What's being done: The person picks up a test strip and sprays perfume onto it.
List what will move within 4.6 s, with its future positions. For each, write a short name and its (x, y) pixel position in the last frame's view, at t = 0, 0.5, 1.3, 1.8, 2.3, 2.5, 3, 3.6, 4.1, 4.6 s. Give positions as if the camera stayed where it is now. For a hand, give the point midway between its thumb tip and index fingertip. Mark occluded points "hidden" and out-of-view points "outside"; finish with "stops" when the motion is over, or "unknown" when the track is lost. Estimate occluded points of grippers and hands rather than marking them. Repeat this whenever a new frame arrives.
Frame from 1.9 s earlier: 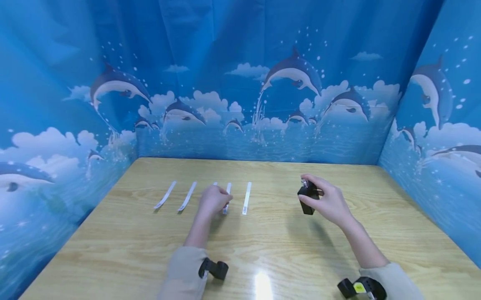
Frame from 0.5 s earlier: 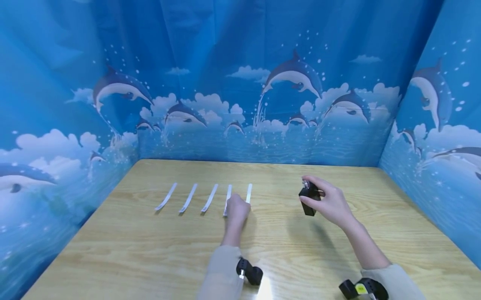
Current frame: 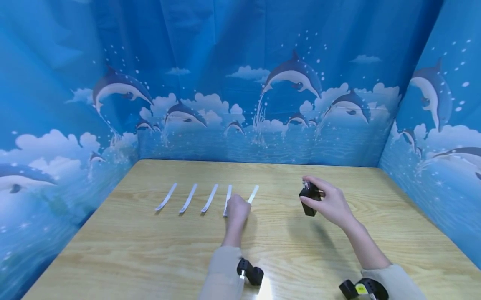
white paper test strip: (251, 199) (253, 199) (254, 199) (253, 195) (259, 190) (261, 186) (261, 184) (268, 184) (273, 189) (277, 196)
left hand: (244, 208) (245, 209) (245, 206) (248, 202) (254, 199) (256, 196) (259, 194) (263, 195) (268, 200) (271, 205)

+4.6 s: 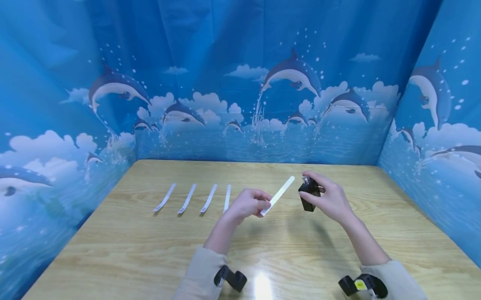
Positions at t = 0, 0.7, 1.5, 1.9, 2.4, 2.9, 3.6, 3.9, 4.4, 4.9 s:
white paper test strip: (277, 196) (278, 197) (274, 194) (272, 194) (270, 192) (270, 192) (269, 192) (267, 191) (254, 181) (251, 183)
black perfume spray bottle: (309, 194) (309, 196) (311, 196) (312, 195) (309, 194) (309, 194) (309, 193) (309, 193) (314, 187) (320, 185)
left hand: (271, 204) (271, 206) (267, 203) (264, 203) (263, 203) (262, 203) (262, 202) (260, 201) (251, 191) (250, 192)
right hand: (301, 183) (301, 186) (304, 185) (304, 182) (303, 183) (302, 184) (302, 183) (303, 181) (315, 173) (322, 174)

